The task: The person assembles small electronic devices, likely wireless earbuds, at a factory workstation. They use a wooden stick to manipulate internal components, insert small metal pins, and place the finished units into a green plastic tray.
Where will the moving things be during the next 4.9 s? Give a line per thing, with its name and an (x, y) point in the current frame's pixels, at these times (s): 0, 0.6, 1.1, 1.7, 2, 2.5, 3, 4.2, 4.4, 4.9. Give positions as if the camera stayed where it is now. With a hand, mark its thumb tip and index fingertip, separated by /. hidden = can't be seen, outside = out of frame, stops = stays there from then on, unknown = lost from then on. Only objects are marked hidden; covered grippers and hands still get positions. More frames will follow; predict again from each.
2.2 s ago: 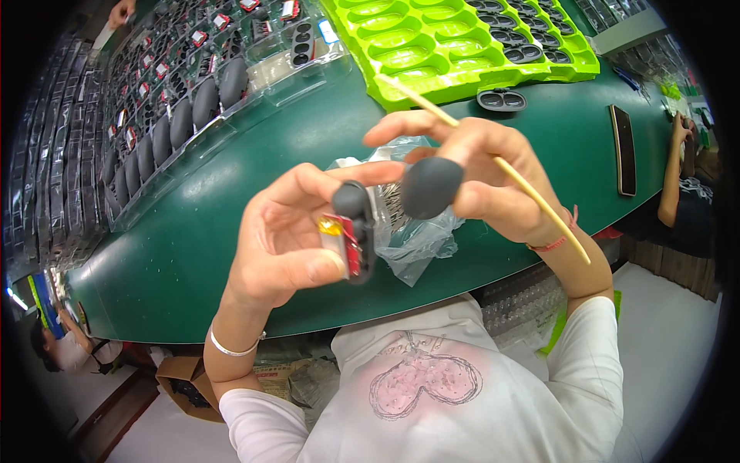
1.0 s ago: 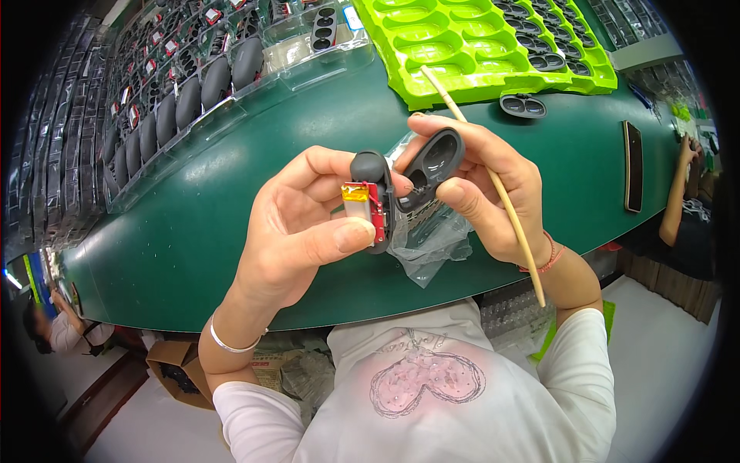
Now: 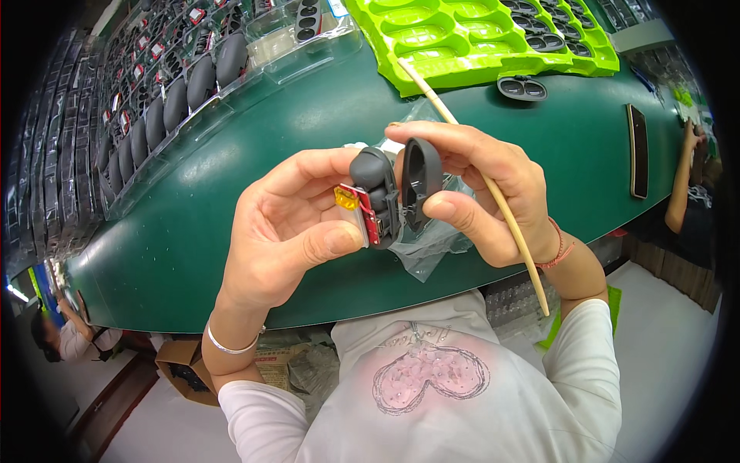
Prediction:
earbud case insert with red circuit board: (371, 199) (370, 209) (370, 217) (367, 211) (376, 221) (368, 220) (369, 208) (337, 190) (349, 198) (373, 235)
dark gray oval case lid: (421, 183) (413, 186) (412, 191) (401, 183) (391, 192) (373, 188) (376, 182) (335, 161) (348, 170) (372, 199)
wooden stick: (490, 182) (484, 195) (480, 196) (478, 193) (480, 205) (469, 203) (468, 208) (507, 197) (535, 180) (528, 186)
small metal hinge pin: hidden hidden hidden hidden hidden hidden hidden hidden (436, 186) (416, 198)
left hand: (358, 236)/(363, 154) (360, 249)/(352, 164) (354, 282)/(351, 187) (364, 256)/(346, 193) (393, 252)/(354, 141) (383, 253)/(338, 173) (388, 241)/(362, 170) (355, 218)/(324, 156) (370, 230)/(335, 164) (395, 272)/(358, 191)
right hand: (418, 206)/(402, 131) (417, 224)/(397, 143) (414, 232)/(398, 149) (415, 226)/(386, 148) (413, 221)/(380, 165) (404, 243)/(378, 164) (401, 223)/(384, 168) (434, 191)/(441, 182) (450, 173)/(453, 170) (439, 207)/(447, 180)

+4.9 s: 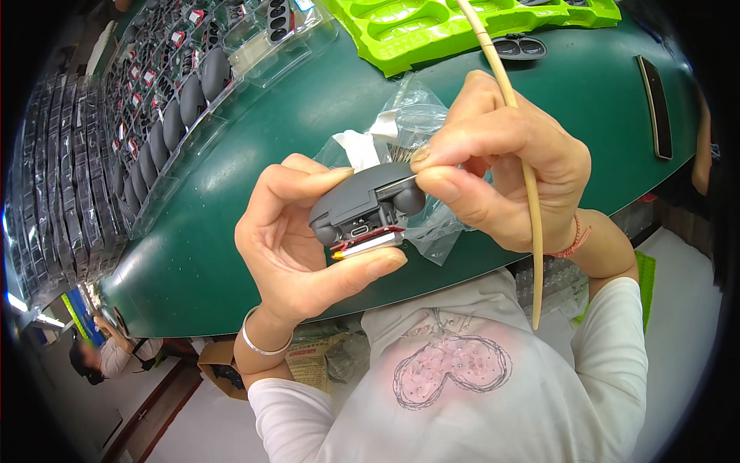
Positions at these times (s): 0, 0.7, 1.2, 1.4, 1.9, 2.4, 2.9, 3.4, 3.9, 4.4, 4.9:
earbud case insert with red circuit board: (367, 226) (362, 225) (358, 224) (360, 218) (346, 216) (356, 216) (363, 214) (376, 220) (372, 224) (375, 222) (381, 219)
dark gray oval case lid: (361, 189) (356, 189) (352, 189) (350, 186) (337, 180) (344, 182) (351, 182) (360, 188) (357, 188) (360, 188) (369, 182)
wooden stick: (524, 154) (524, 162) (518, 161) (512, 155) (523, 79) (476, 90) (484, 92) (469, 103) (461, 100) (465, 102) (466, 121)
small metal hinge pin: (395, 183) (397, 183) (387, 184) (387, 172) (376, 166) (390, 164) (396, 166) (400, 174) (401, 171) (402, 175) hidden
right hand: (425, 189)/(426, 159) (425, 190)/(424, 164) (421, 182)/(421, 157) (419, 176)/(417, 147) (536, 71)/(434, 80) (500, 53)/(442, 93) (498, 61)/(451, 96) (488, 72)/(445, 110) (487, 57)/(443, 98) (484, 68)/(448, 104) (492, 77)/(452, 103)

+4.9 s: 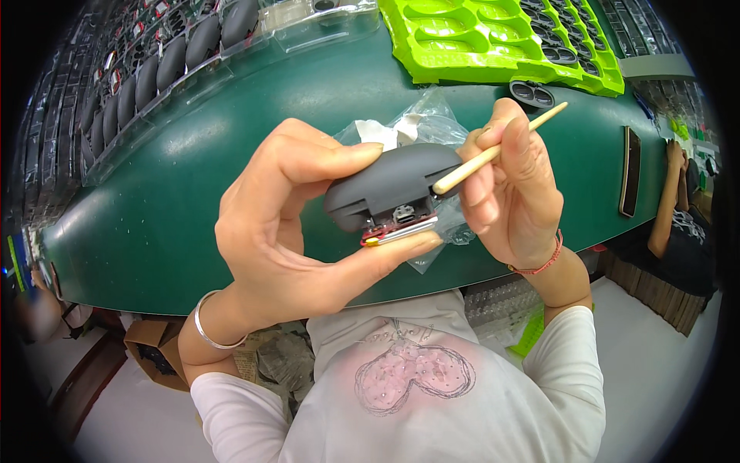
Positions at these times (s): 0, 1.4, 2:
earbud case insert with red circuit board: (397, 215) (421, 203) (398, 190)
dark gray oval case lid: (393, 176) (405, 178) (380, 162)
wooden stick: (501, 146) (495, 207) (492, 203)
left hand: (409, 246)/(370, 156) (354, 169)/(352, 146) (377, 194)/(368, 128)
right hand: (532, 117)/(496, 127) (415, 212)/(434, 178) (426, 184)/(400, 163)

